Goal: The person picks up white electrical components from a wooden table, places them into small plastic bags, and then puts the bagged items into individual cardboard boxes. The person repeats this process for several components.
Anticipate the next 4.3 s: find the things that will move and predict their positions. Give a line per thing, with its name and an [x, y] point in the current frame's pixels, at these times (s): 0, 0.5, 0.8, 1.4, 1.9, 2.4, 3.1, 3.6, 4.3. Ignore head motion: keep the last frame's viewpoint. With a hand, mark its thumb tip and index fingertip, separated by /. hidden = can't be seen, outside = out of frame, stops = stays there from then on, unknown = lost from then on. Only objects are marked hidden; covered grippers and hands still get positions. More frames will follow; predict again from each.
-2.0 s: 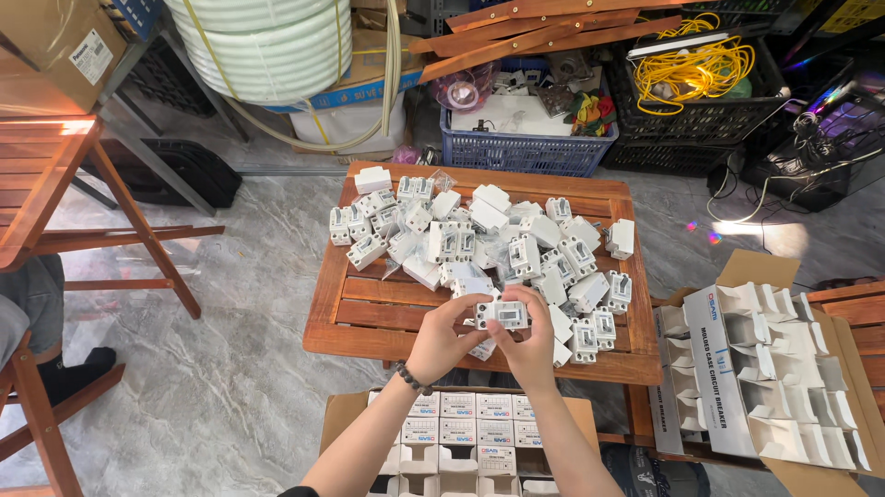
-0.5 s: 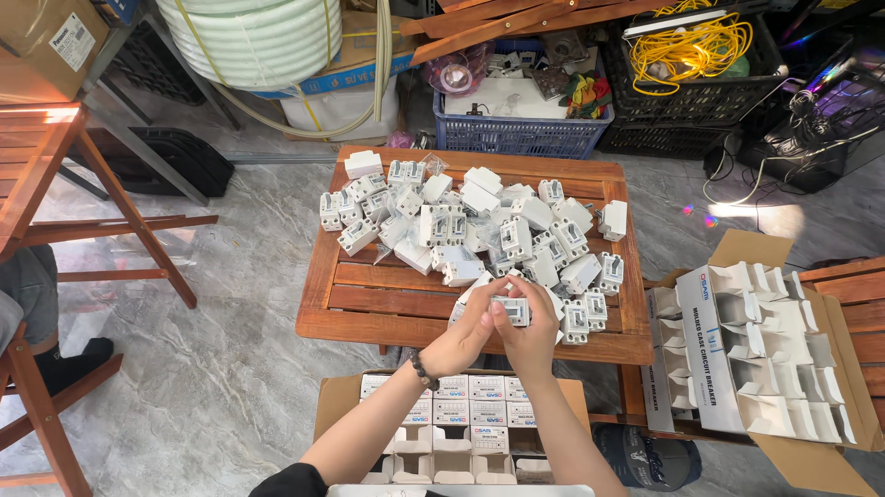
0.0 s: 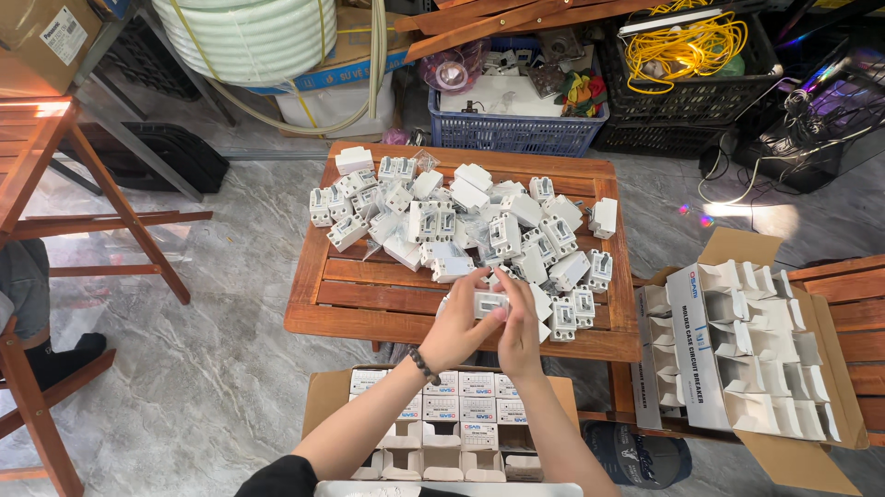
white circuit breaker: [491, 305] [500, 299] [505, 294] [499, 294] [491, 294] [485, 294] [493, 292] stops
left hand: [505, 309]/[492, 274] [497, 310]/[493, 274] [489, 315]/[489, 276] [481, 309]/[482, 276] [478, 308]/[475, 275] [482, 312]/[474, 271] [483, 315]/[475, 282] [474, 310]/[464, 282] [475, 309]/[460, 268]
right hand: [519, 309]/[498, 271] [521, 299]/[516, 266] [524, 289]/[531, 278] [481, 303]/[516, 271] [482, 306]/[514, 274] [486, 303]/[502, 279] [525, 296]/[502, 282] [528, 294]/[526, 279] [519, 295]/[519, 280]

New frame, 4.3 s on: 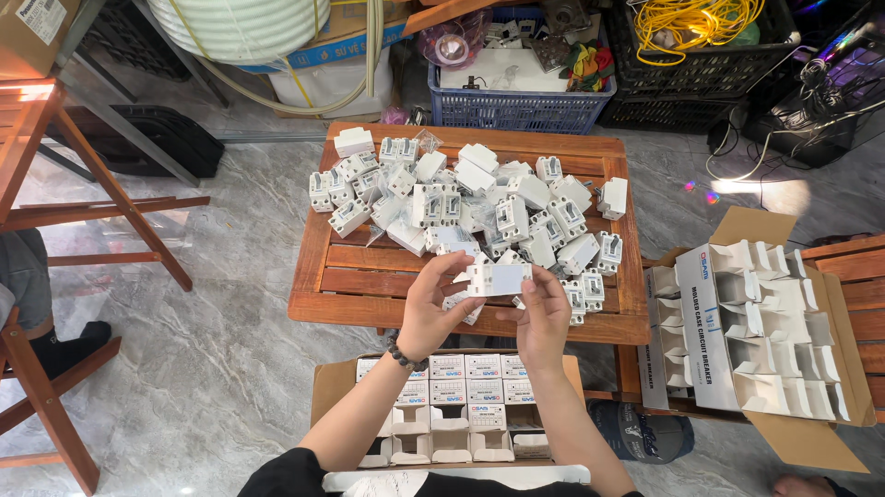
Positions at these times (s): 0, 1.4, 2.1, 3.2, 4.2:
white circuit breaker: [499, 279] [494, 287] [474, 259] [479, 282] [451, 293]
left hand: [483, 299]/[467, 256] [484, 304]/[476, 272] [465, 274]/[454, 255] [475, 297]/[460, 270] [448, 312]/[452, 282]
right hand: [528, 283]/[527, 268] [525, 294]/[518, 274] [458, 319]/[478, 284] [471, 321]/[476, 319] [464, 330]/[473, 298]

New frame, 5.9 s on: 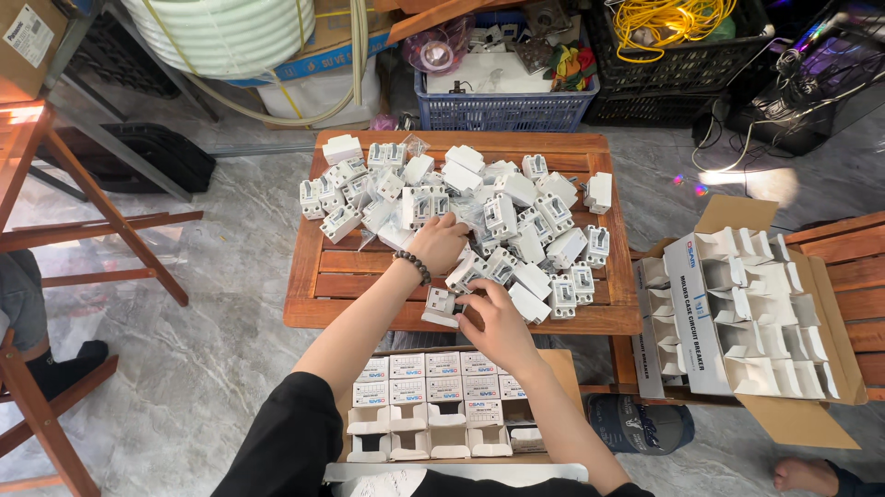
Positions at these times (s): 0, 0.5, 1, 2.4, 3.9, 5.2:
small clear plastic bag of screws: hidden [450, 254] [457, 291] [465, 291] [470, 300] [450, 287]
left hand: [458, 253]/[458, 244] [446, 250]/[455, 245] [452, 277]/[458, 280] [453, 297]/[459, 273] [458, 304]/[465, 295] [444, 284]/[443, 273]
right hand: [459, 316]/[459, 303] [475, 292]/[477, 279] [459, 313]/[463, 294] [478, 291]/[481, 288] [485, 294]/[486, 289] [455, 303]/[457, 295]

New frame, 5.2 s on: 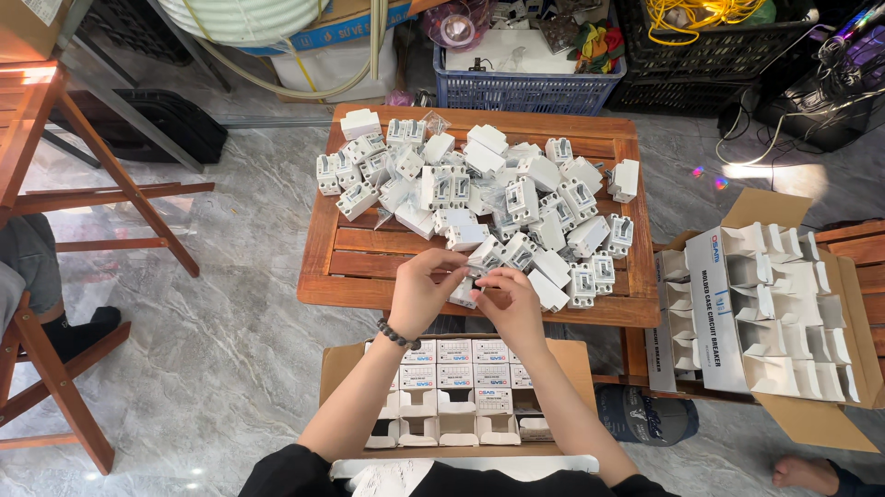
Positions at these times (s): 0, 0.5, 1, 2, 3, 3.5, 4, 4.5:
left hand: [466, 269]/[466, 258] [475, 286]/[477, 285] [469, 282]/[471, 273] [450, 307]/[459, 269] [453, 277]/[455, 275] stops
right hand: [475, 289]/[478, 281] [466, 315]/[485, 284] [466, 316]/[486, 282] [470, 304]/[473, 282] [471, 281]/[473, 275] [471, 275]/[471, 274] stops

